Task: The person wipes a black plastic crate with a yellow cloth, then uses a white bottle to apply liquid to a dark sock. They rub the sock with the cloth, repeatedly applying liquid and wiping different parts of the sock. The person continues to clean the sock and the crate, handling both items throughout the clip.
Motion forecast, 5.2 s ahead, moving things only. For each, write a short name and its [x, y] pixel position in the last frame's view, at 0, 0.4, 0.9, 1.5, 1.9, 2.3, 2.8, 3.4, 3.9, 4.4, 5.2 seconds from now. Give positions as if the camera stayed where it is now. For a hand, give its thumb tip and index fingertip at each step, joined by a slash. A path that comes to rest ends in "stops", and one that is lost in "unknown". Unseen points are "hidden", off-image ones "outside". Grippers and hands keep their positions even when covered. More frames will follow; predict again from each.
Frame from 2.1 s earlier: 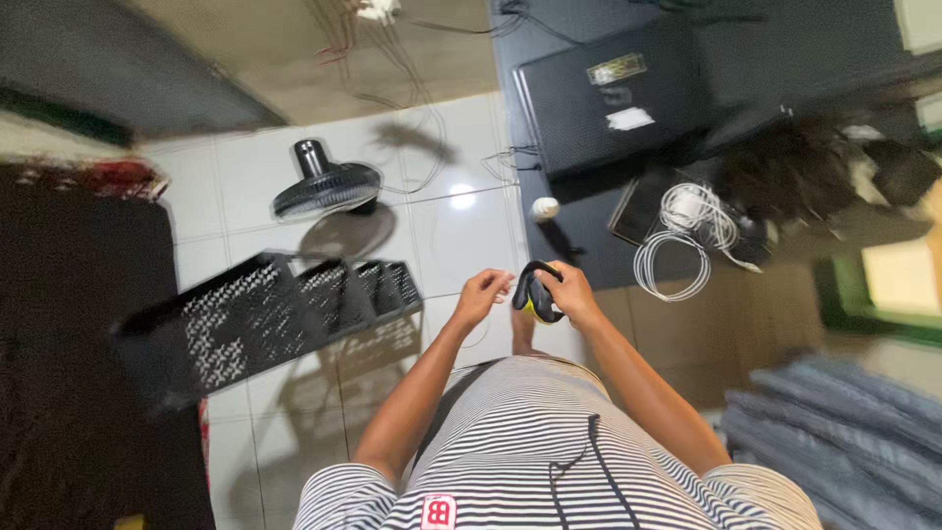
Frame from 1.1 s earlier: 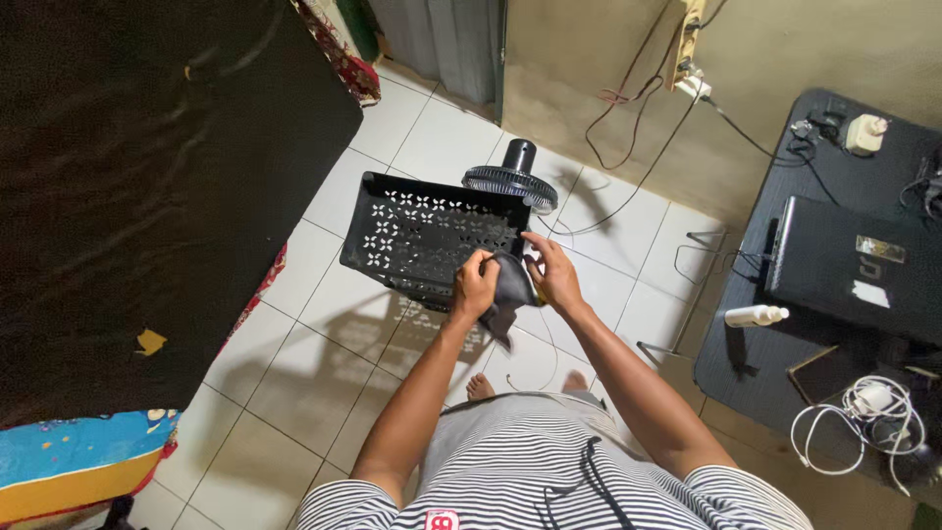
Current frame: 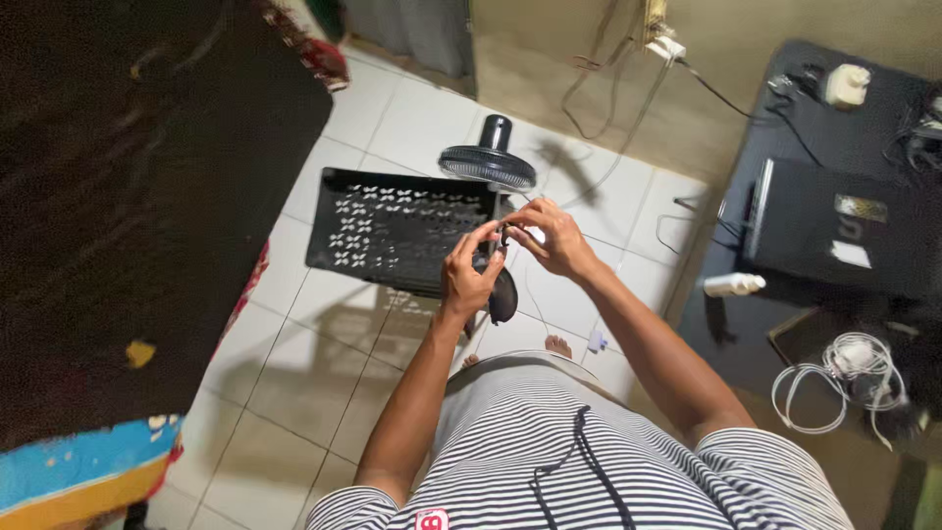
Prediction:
yellow and grey cloth: [500, 291] [603, 294] [640, 301] [580, 287] [554, 287] [556, 286] [557, 286] [588, 297] [621, 300] [592, 268] [555, 249]
small white spray bottle: [733, 284] [733, 284] [733, 284] [623, 244] [573, 255] [582, 251] [590, 257] [690, 276] [747, 280] stops
small black plastic hook: [502, 236] [622, 249] [661, 257] [577, 240] [553, 240] [552, 240] [559, 244] [603, 246] [633, 248] [585, 214] hidden
left hand: [496, 251]/[493, 231] [616, 256]/[624, 246] [657, 255]/[668, 258] [583, 245]/[585, 232] [560, 247]/[562, 237] [560, 246]/[563, 237] [563, 246]/[569, 237] [606, 256]/[601, 257] [637, 258]/[638, 259] [584, 224]/[595, 225] [539, 242]/[536, 241]
right hand: [511, 233]/[506, 220] [637, 254]/[636, 243] [752, 278]/[817, 271] [631, 258]/[644, 214] [575, 268]/[573, 229] [582, 264]/[589, 225] [588, 266]/[597, 231] [690, 270]/[717, 258] [759, 271]/[788, 265] [597, 282]/[603, 256] [552, 234]/[542, 221]

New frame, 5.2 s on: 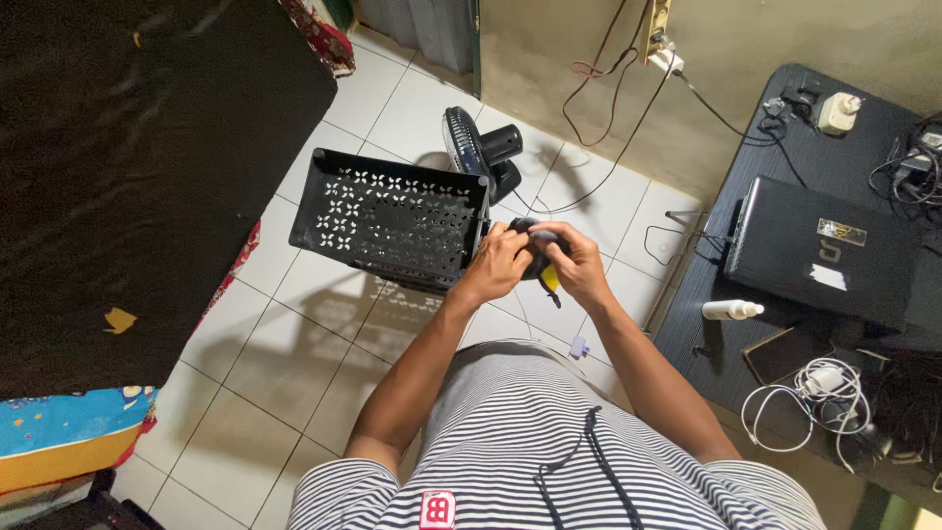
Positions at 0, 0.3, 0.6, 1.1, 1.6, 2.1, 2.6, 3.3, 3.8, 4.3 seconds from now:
yellow and grey cloth: [545, 259] [539, 273] [543, 265] [535, 264] [549, 264] [539, 250] [550, 283] [564, 278] [647, 346] [665, 398]
small black plastic hook: hidden hidden hidden hidden hidden hidden hidden hidden [670, 312] [713, 344]
left hand: [529, 251]/[527, 250] [531, 250]/[532, 242] [531, 249]/[538, 246] [527, 244]/[525, 230] [523, 238]/[527, 232] [521, 220]/[533, 216] [533, 232]/[546, 227] [564, 233]/[565, 225] [664, 306]/[666, 302] [703, 337]/[700, 330]
right hand: [542, 244]/[534, 231] [550, 231]/[545, 216] [561, 224]/[555, 212] [539, 238]/[533, 221] [538, 242]/[546, 229] [537, 253]/[537, 230] [530, 268]/[540, 252] [566, 250]/[575, 228] [677, 327]/[676, 324] [686, 378]/[684, 376]

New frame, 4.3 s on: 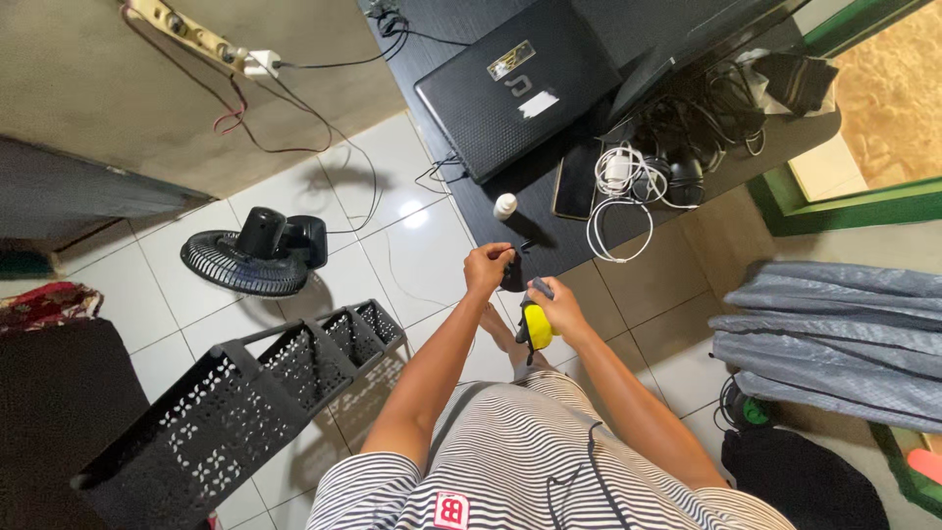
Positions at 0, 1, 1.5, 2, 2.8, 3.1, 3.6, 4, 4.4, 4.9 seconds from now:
yellow and grey cloth: [534, 319] [335, 380] [312, 394] [265, 430] [208, 451] [246, 440] [229, 452] [214, 481] [262, 418] [220, 499]
small black plastic hook: [521, 249] [512, 272] stops
small black plastic hook: hidden hidden hidden [221, 434] [189, 456] [188, 457] [187, 459] [187, 461] [180, 483] [173, 492]
left hand: [511, 250]/[506, 245] [261, 410]/[235, 411] [269, 404]/[246, 397] [224, 444]/[210, 435] [209, 464]/[193, 456] [211, 465]/[199, 469] [196, 481]/[188, 476] [190, 471]/[188, 459] [188, 501]/[188, 488] [190, 488]/[163, 490]
right hand: [530, 292]/[531, 287] [301, 374]/[294, 371] [265, 389]/[271, 381] [233, 426]/[226, 418] [213, 448]/[184, 429] [210, 407]/[194, 400] [197, 431]/[179, 420] [198, 466]/[162, 450] [208, 377]/[192, 371] [220, 477]/[169, 497]

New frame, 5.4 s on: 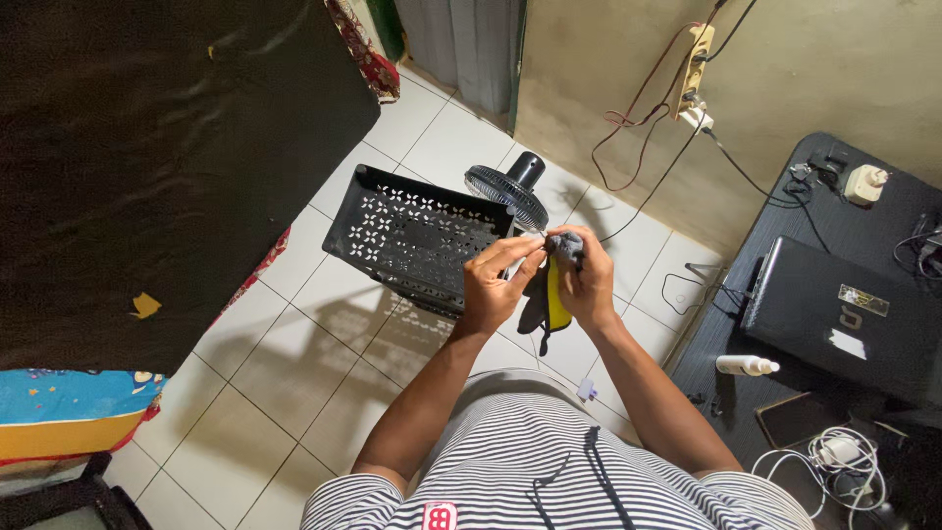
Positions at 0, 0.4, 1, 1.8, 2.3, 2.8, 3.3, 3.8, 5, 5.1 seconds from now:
yellow and grey cloth: [552, 287] [555, 281] [542, 276] [537, 276] [537, 288] [607, 327] [632, 439] [654, 430] [502, 279] [495, 289]
small black plastic hook: [546, 244] [530, 234] [535, 246] [538, 233] [593, 304] [635, 359] [667, 402] [690, 422] stops
left hand: [542, 256]/[540, 235] [526, 245]/[520, 230] [537, 256]/[531, 245] [527, 241]/[530, 228] [531, 239]/[549, 237] [625, 289]/[631, 282] [699, 400]/[705, 389] [703, 392]/[707, 386] [496, 273]/[490, 270] [490, 265]/[486, 270]
right hand: [565, 252]/[558, 233] [577, 234]/[571, 211] [547, 253]/[548, 232] [572, 249]/[559, 236] [545, 263]/[541, 257] [622, 300]/[617, 299] [641, 431]/[641, 419] [667, 428]/[673, 413] [527, 278]/[505, 268] [521, 282]/[496, 278]

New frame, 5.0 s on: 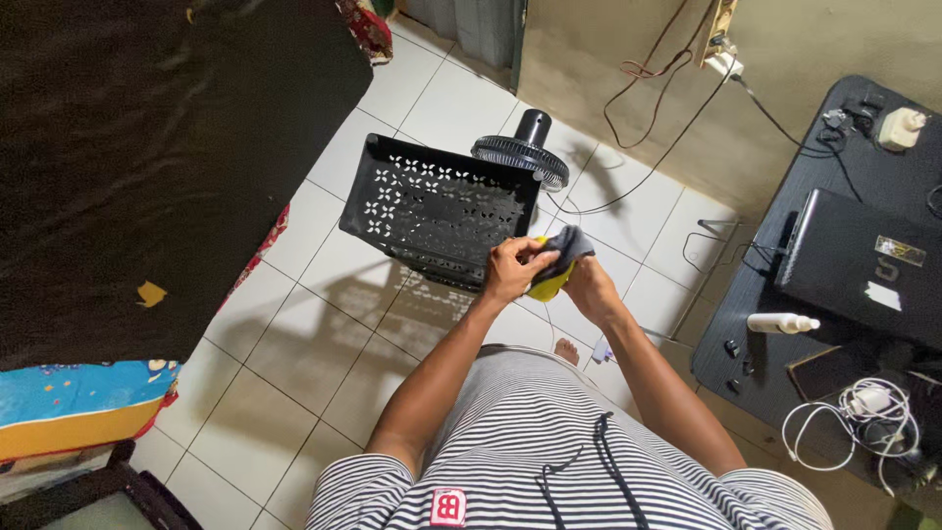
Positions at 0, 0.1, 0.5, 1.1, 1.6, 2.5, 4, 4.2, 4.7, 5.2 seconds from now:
yellow and grey cloth: [556, 261] [551, 271] [551, 273] [529, 239] [532, 244] [514, 267] [524, 272] [497, 294] [410, 250] [434, 234]
black plastic tiered crate rack: [439, 209] [439, 209] [439, 209] [439, 209] [439, 209] [442, 220] [442, 234] [437, 238] [459, 224] [467, 212]
left hand: [550, 255]/[542, 251] [544, 247]/[538, 253] [529, 246]/[522, 239] [524, 272]/[511, 268] [515, 283]/[503, 272] [512, 301]/[507, 298] [526, 313]/[522, 300] [494, 322]/[474, 299] [370, 261]/[359, 249] [381, 254]/[385, 238]
right hand: [583, 257]/[557, 248] [578, 262]/[549, 260] [563, 256]/[559, 249] [522, 266]/[515, 243] [519, 279]/[511, 260] [497, 302]/[496, 284] [497, 310]/[500, 298] [479, 288]/[482, 284] [345, 272]/[361, 250] [371, 249]/[376, 239]

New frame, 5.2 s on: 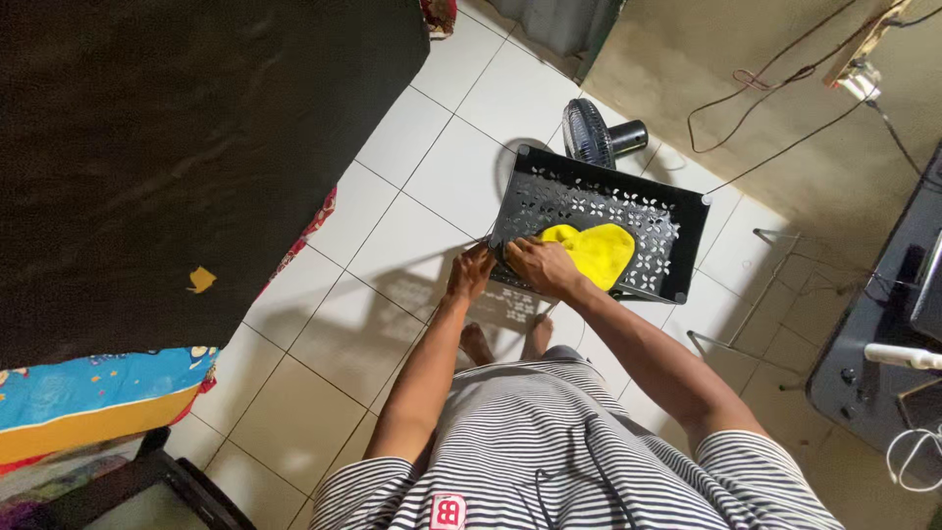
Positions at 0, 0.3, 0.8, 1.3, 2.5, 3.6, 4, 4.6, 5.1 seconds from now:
yellow and grey cloth: [586, 255] [580, 249] [583, 248] [529, 227] [508, 242] [542, 281] [507, 262] [507, 254] [505, 251]
black plastic tiered crate rack: [596, 225] [594, 226] [598, 227] [595, 231] [555, 212] [577, 184] stops
left hand: [497, 257]/[502, 240] [489, 254]/[493, 246] [487, 246]/[489, 231] [508, 184]/[521, 157] [494, 162]/[502, 163] [491, 147]/[507, 134] [465, 223]/[480, 225] stops
right hand: [511, 259]/[513, 247] [510, 256]/[513, 250] [553, 216]/[554, 227] [505, 171]/[520, 183] [481, 189]/[490, 198] [559, 297]/[589, 309] [504, 249]/[547, 275] [505, 231]/[537, 248] [504, 230]/[534, 247]

